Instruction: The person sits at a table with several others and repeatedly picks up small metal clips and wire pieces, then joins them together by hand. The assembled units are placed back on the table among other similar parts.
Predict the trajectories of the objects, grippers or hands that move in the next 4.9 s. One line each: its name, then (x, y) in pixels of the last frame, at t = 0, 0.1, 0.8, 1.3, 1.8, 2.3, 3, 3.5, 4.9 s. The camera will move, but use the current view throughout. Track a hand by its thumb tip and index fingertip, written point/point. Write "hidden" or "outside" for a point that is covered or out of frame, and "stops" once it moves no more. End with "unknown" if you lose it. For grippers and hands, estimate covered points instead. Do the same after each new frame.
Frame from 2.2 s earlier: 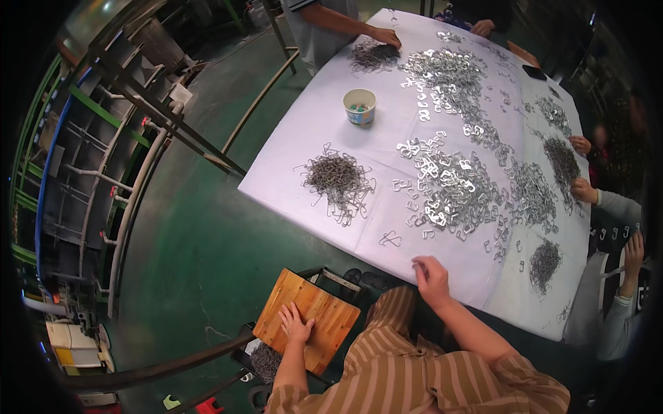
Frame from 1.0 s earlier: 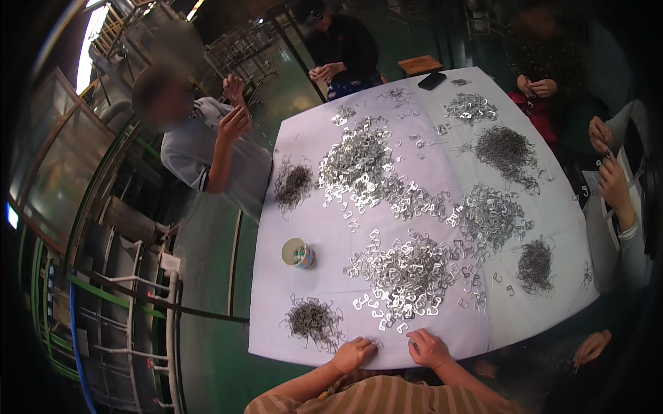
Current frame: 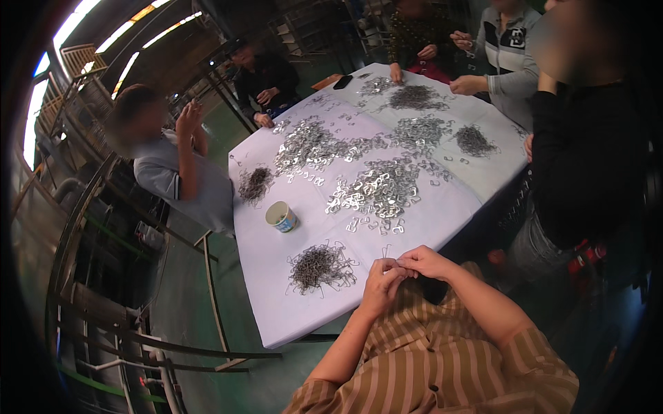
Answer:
thin wire hook: (398, 264) (404, 269) (424, 245) (424, 237) (420, 236) (424, 231) (430, 239) (404, 243) (426, 246)
left hand: (401, 276)/(403, 271) (405, 280)/(409, 275) (421, 249)/(420, 247) (419, 246)/(424, 240) (419, 243)/(422, 239) (419, 235)/(420, 234) (427, 253)/(429, 247) (383, 261)/(379, 262) (421, 261)/(423, 254)
right hand: (397, 265)/(394, 265) (405, 272)/(401, 275) (426, 240)/(428, 244) (425, 240)/(429, 238) (420, 241)/(419, 239) (428, 233)/(429, 232) (436, 239)/(436, 239) (410, 247)/(415, 246) (433, 248)/(435, 248)

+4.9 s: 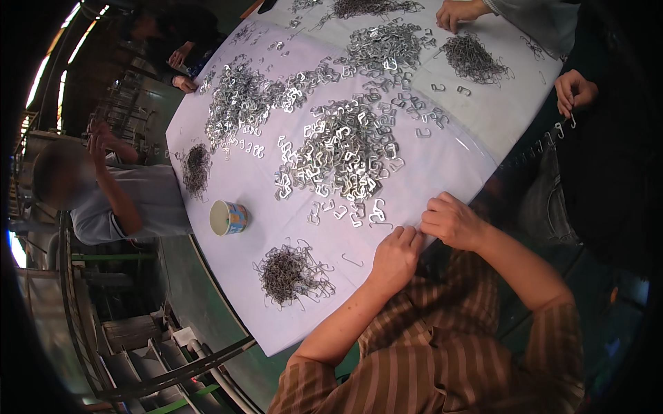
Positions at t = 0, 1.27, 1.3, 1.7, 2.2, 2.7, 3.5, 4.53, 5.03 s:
left hand: (415, 249)/(418, 241) (391, 223)/(390, 222) (394, 221)/(392, 221) (392, 216)/(391, 217) (389, 216)/(388, 217) (394, 216)/(392, 209) (396, 221)/(394, 222) (393, 214)/(387, 207) (403, 223)/(405, 223)
right hand: (431, 229)/(433, 230) (391, 220)/(392, 217) (394, 217)/(396, 214) (406, 212)/(410, 213) (417, 230)/(431, 227) unknown

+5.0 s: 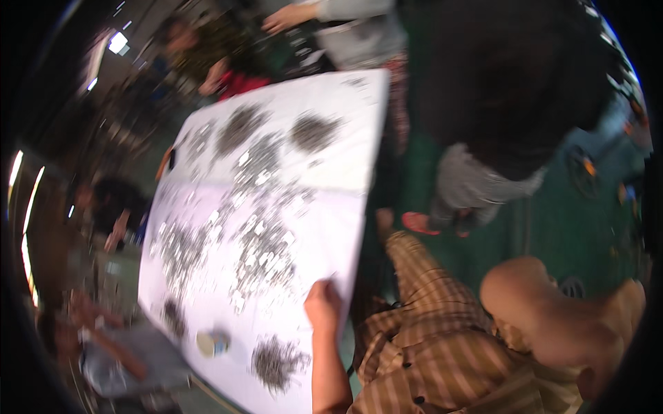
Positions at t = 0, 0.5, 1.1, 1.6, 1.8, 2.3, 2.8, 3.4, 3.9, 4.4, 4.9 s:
thin wire hook: hidden (322, 300) (309, 308) hidden hidden hidden hidden (310, 288) (310, 290) (306, 293) (306, 305)
flat silver metal clip: hidden hidden hidden hidden hidden hidden hidden (319, 286) (316, 289) (313, 292) (309, 308)
left hand: (326, 287)/(328, 286) (321, 306)/(319, 306) (312, 313)/(308, 313) (307, 309)/(307, 309) (300, 303)/(295, 302) (295, 289)/(292, 289) (302, 296)/(303, 295) (316, 290)/(314, 290) (315, 292)/(312, 293) (310, 295)/(308, 296) (301, 305)/(301, 307)

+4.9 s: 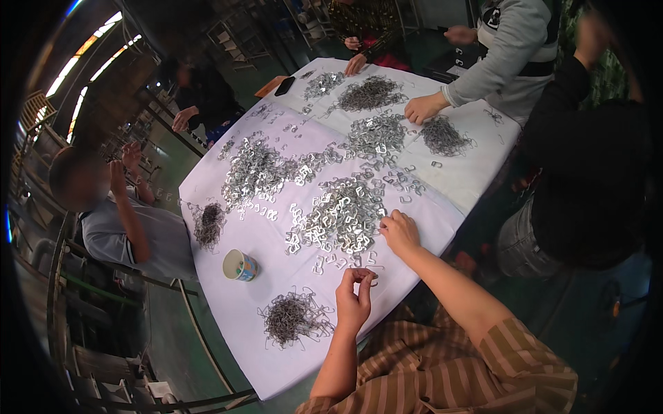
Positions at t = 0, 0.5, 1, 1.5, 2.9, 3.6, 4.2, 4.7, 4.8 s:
thin wire hook: (373, 278) (385, 277) (394, 262) (402, 248) (419, 270) (411, 274) (387, 278) (393, 273) (400, 268)
flat silver metal clip: (374, 283) (386, 280) (396, 266) (405, 254) (416, 270) (402, 277) (389, 282) (396, 278) (404, 271)
flat silver metal clip: (380, 229) (388, 237) (389, 250) (397, 243) (414, 270) (408, 269) hidden hidden hidden
flat silver metal clip: hidden hidden hidden hidden hidden (418, 196) (412, 197) (407, 222) (404, 230)
left hand: (368, 276)/(367, 277) (382, 274)/(380, 274) (394, 262)/(390, 262) (374, 250)/(371, 246) (373, 268)/(370, 268) (405, 273)/(401, 273) (377, 273)/(374, 274) (385, 265)/(383, 267) (390, 261)/(388, 262)
right hand: (381, 232)/(383, 227) (392, 237)/(392, 237) (397, 249)/(392, 244) (406, 245)/(401, 239) (425, 273)/(422, 259) (415, 281)/(413, 263) (413, 204)/(410, 195) (404, 221)/(404, 219) (403, 227)/(402, 224)

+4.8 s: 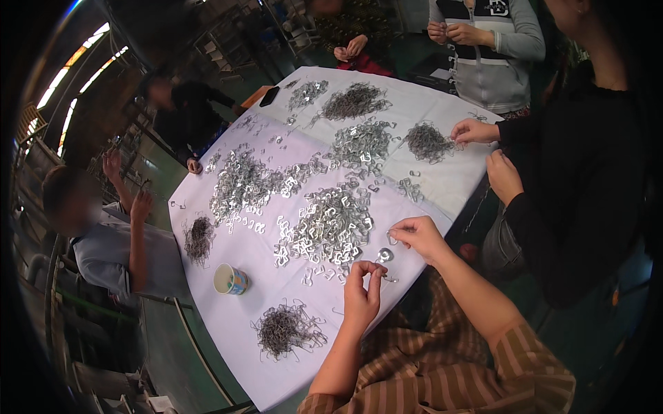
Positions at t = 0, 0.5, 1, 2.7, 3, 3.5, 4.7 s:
thin wire hook: (388, 276) (391, 273) (374, 260) (410, 313) hidden hidden (403, 299)
flat silver metal clip: (392, 238) (382, 255) (369, 252) (412, 309) hidden hidden (403, 295)
left hand: (378, 270)/(376, 271) (384, 268)/(380, 268) (370, 267)/(366, 265) (403, 311)/(403, 307) (411, 317)/(412, 314) (419, 319)/(420, 315) (384, 305)/(380, 296)
right hand: (391, 235)/(390, 232) (390, 252)/(389, 250) (380, 257)/(378, 251) (417, 313)/(416, 310) (383, 280)/(381, 272) (367, 270)/(367, 269) (422, 296)/(417, 286)

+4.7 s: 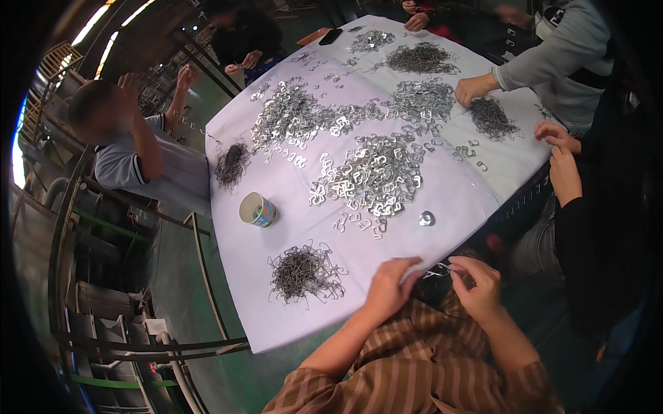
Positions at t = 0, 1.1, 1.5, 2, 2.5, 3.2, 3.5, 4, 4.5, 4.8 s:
thin wire hook: (437, 270) (448, 283) (441, 284) (439, 284) (440, 281) (445, 283) (442, 287) hidden hidden hidden
flat silver metal clip: (442, 266) (446, 279) (443, 280) (441, 280) (442, 279) (445, 283) stops
thin wire hook: hidden hidden (338, 236) (367, 252) (431, 277) (441, 281) hidden hidden hidden hidden
left hand: (413, 272)/(412, 261) (310, 247)/(309, 244) (337, 244)/(335, 243) (375, 254)/(372, 253) (432, 283)/(430, 279) (439, 282)/(438, 277) (444, 287)/(446, 284) (450, 292)/(451, 291) (451, 289)/(451, 286) (450, 287)/(451, 284)
right hand: (456, 272)/(454, 261) (458, 284)/(456, 272) (453, 286)/(452, 273) (452, 285)/(451, 272) (447, 283)/(451, 265) (452, 285)/(455, 266) (441, 209)/(435, 197) (431, 201)/(428, 196) (434, 205)/(436, 193) (437, 196)/(439, 190)

